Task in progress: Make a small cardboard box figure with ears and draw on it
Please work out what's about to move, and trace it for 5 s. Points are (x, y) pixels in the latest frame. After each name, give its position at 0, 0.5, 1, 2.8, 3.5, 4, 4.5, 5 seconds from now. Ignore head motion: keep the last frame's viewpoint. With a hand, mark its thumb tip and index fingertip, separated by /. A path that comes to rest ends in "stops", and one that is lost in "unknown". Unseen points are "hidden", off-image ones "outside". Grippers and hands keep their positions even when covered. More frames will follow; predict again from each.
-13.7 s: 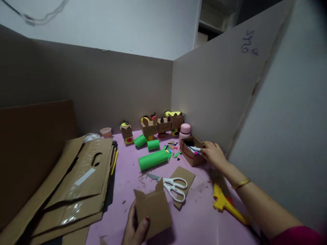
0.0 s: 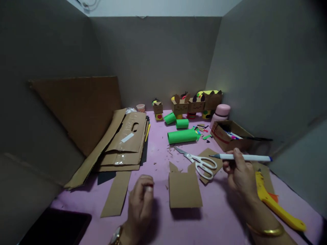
white marker with blue end: (242, 157) outside outside (288, 230) (226, 166) (223, 168) (215, 178) (215, 181)
notched cardboard scrap: hidden hidden hidden (144, 191) (147, 182) (149, 176) stops
right hand: (237, 148)/(230, 154) outside/(315, 165) (268, 229)/(256, 225) (257, 211)/(251, 199) (213, 157)/(210, 155) (211, 159)/(207, 157) (209, 167)/(206, 161) (210, 173)/(205, 164)

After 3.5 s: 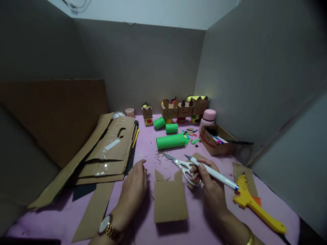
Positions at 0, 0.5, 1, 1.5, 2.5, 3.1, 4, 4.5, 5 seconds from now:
small cardboard box with ears: (170, 199) (170, 199) (173, 205) (174, 205) (163, 196) (160, 193) (166, 193) (164, 202) (168, 203)
white marker with blue end: (213, 173) (209, 176) (202, 186) (202, 190) (188, 199) (189, 198) (190, 198) (210, 186) (215, 202)
notched cardboard scrap: (132, 195) (134, 189) stops
left hand: (145, 170)/(146, 162) (149, 175)/(147, 165) (164, 193)/(155, 180) (168, 202)/(158, 177) (147, 190)/(150, 172) (161, 195)/(141, 173) (146, 187)/(148, 172) (160, 187)/(161, 177) (161, 189)/(157, 178)
right hand: (200, 164)/(197, 161) (198, 167)/(195, 164) (197, 175)/(194, 168) (196, 181)/(193, 171) (169, 207)/(182, 185) unknown

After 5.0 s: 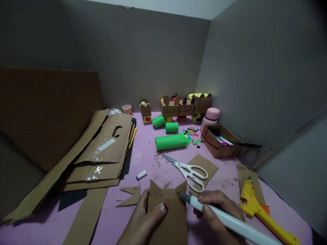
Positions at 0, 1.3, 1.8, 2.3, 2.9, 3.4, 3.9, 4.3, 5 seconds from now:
white marker with blue end: (227, 221) (231, 219) (239, 215) (233, 220) (235, 214) (236, 218) (234, 214) (239, 211) (234, 215)
right hand: (202, 207)/(198, 206) (200, 200)/(198, 205) (205, 194)/(202, 198) (201, 201)/(200, 205) (203, 195)/(201, 200) (204, 200)/(201, 205) (202, 196)/(200, 202) (207, 192)/(204, 197) (203, 196)/(200, 203)

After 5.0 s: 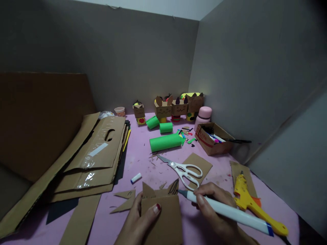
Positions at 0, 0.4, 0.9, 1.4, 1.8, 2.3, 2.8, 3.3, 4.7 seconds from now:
small cardboard box with ears: (162, 217) (162, 217) (164, 218) (163, 218) (164, 217) (163, 218) (161, 213) (160, 212) (166, 236)
white marker with blue end: (226, 211) (232, 207) (221, 220) (223, 215) (226, 216) (226, 213) (229, 208) (227, 205) (238, 224)
left hand: (157, 200)/(152, 187) (158, 200)/(153, 186) (161, 202)/(154, 188) (161, 203)/(154, 188) (160, 202)/(154, 189) (160, 202)/(152, 188) (157, 199)/(152, 187) (156, 198)/(151, 185) (167, 239)/(167, 194)
right hand: (196, 196)/(194, 202) (202, 191)/(201, 194) (194, 202)/(192, 206) (195, 197)/(193, 200) (198, 198)/(196, 200) (197, 194)/(194, 198) (201, 189)/(199, 192) (199, 187)/(197, 191) (194, 211)/(195, 214)

